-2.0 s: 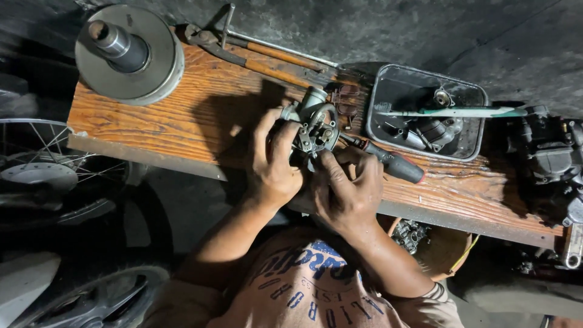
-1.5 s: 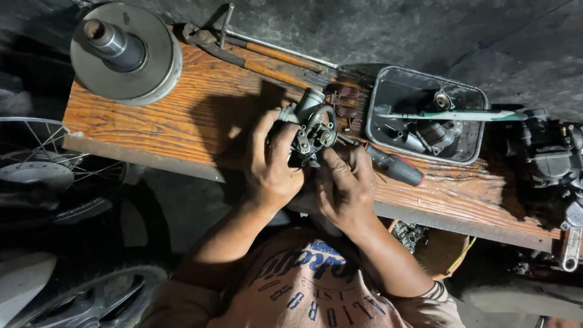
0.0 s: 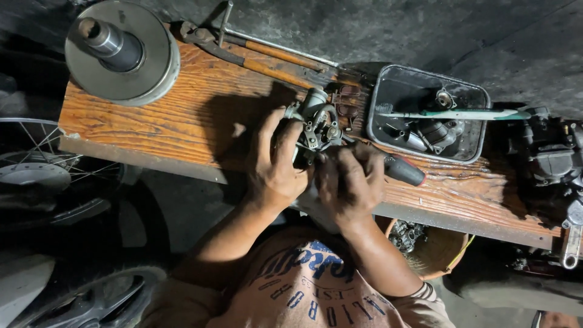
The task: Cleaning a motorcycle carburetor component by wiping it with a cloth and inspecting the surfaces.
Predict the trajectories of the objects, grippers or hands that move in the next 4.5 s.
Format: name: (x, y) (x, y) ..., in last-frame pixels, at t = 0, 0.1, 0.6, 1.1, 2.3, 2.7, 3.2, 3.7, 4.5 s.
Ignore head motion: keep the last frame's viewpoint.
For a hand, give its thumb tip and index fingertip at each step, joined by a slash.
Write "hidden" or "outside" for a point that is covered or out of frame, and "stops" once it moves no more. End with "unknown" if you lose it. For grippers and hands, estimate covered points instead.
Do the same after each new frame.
silver carburetor body: (313, 128) (313, 127) (316, 128) (318, 127) (321, 126) (313, 133) (305, 155) (316, 161) (320, 161)
grey cloth rag: (312, 199) (311, 198) (317, 195) (316, 197) (330, 191) (339, 190) (333, 189) (331, 213) (330, 212)
left hand: (302, 139)/(302, 124) (295, 137)/(301, 123) (311, 138)/(312, 123) (311, 137)/(312, 120) (316, 147)/(316, 114) (334, 156)/(299, 121) (307, 175)/(297, 130) (315, 180)/(316, 152) (315, 179)/(323, 144)
right hand: (331, 154)/(339, 151) (329, 159)/(329, 148) (338, 147)/(366, 141) (338, 153)/(342, 146) (356, 183)/(347, 171) (391, 167)/(394, 159) (366, 162)/(372, 151) (336, 172)/(338, 158) (350, 163)/(349, 163)

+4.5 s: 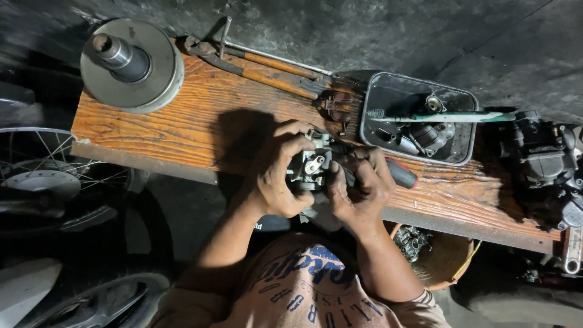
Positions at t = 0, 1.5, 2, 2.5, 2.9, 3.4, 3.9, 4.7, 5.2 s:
silver carburetor body: (312, 162) (308, 172) (303, 171) (305, 172) (307, 170) (308, 168) (307, 168) (308, 166) (310, 162)
grey cloth rag: (322, 211) (316, 210) (310, 210) (316, 212) (323, 208) (326, 205) (321, 204) (319, 200) (329, 194)
left hand: (308, 180)/(313, 145) (304, 185)/(324, 148) (315, 181)/(321, 147) (329, 192)/(322, 147) (306, 183)/(321, 146) (304, 183)/(319, 143) (303, 185)/(316, 142) (301, 184)/(314, 142) (303, 179)/(314, 133)
right hand: (340, 164)/(340, 164) (337, 178)/(321, 169) (320, 175)/(321, 169) (335, 173)/(329, 169) (341, 169)/(328, 167) (346, 186)/(343, 177) (343, 194)/(345, 183) (336, 194)/(328, 181) (352, 190)/(346, 176)

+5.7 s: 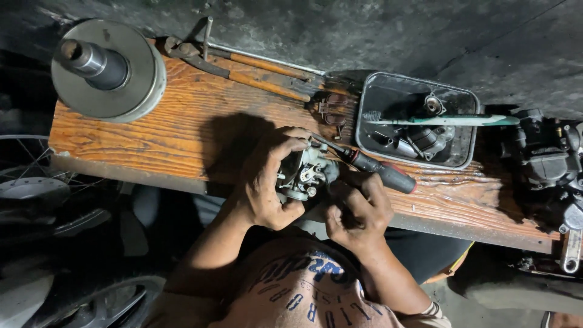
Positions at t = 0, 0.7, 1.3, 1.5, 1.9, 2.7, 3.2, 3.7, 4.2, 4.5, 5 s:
silver carburetor body: (303, 172) (303, 172) (300, 158) (302, 158) (303, 160) (325, 155) stops
grey cloth rag: (321, 211) (315, 218) (327, 204) (325, 212) (325, 215) (338, 216) (345, 237) (321, 217) (310, 194) (303, 200) (307, 208)
left hand: (295, 193)/(302, 148) (296, 192)/(306, 143) (295, 186)/(281, 125) (310, 183)/(283, 120) (330, 195)/(313, 123) (346, 209)/(340, 149) (337, 262)/(335, 215) (238, 212)/(249, 197) (237, 169)/(254, 158) (232, 185)/(244, 192) (254, 203)/(250, 207)
right hand: (338, 196)/(331, 190) (339, 188)/(327, 160) (358, 196)/(355, 181) (356, 199)/(356, 184) (353, 200)/(353, 189) (370, 205)/(369, 190) (374, 241)/(373, 219) (402, 235)/(410, 212) (374, 206)/(387, 204) (375, 217)/(383, 211) (387, 217)/(391, 217)

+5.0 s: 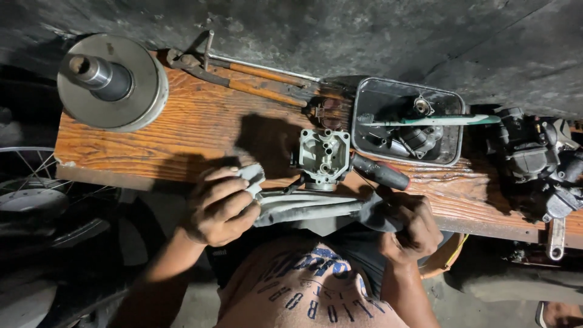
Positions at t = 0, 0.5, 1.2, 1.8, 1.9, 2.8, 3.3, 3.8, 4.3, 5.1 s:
grey cloth rag: (310, 208) (313, 195) (303, 187) (297, 181) (295, 185) (309, 186) (308, 186) (309, 188) (310, 188) (327, 192)
dark brown carburetor float: (327, 113) (327, 113) (327, 113) (327, 113) (327, 113) (337, 110) (331, 91) (336, 92) (330, 81) (327, 130)
left hand: (259, 204)/(255, 209) (257, 201)/(257, 187) (237, 154)/(257, 141) (241, 175)/(254, 130) (251, 153)/(261, 115) (331, 128)/(332, 109) (322, 88)/(318, 101) (332, 81)/(327, 99) (328, 80)/(332, 71) (318, 138)/(317, 128)
right hand: (385, 214)/(389, 214) (402, 200)/(393, 195) (388, 190)/(394, 191) (399, 213)/(409, 195) (415, 210)/(426, 194) (386, 206)/(396, 194) (387, 205)/(396, 196) (386, 203)/(395, 194) (387, 208)/(393, 196) (386, 228)/(398, 203)

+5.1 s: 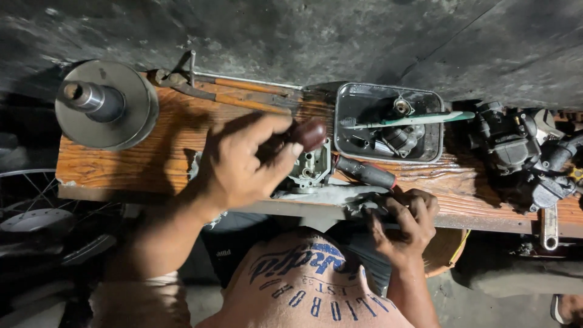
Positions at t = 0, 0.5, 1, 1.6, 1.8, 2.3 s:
grey cloth rag: (314, 195) (266, 181) stops
dark brown carburetor float: (302, 137) (340, 208) (343, 204) (336, 204) stops
left hand: (295, 144)/(294, 135) (331, 220)/(329, 204) (341, 219)/(339, 210) stops
right hand: (376, 227)/(387, 201) (391, 215)/(395, 204) (380, 227)/(377, 212) (370, 242)/(366, 215) (359, 228)/(360, 217) (355, 216)/(359, 196)

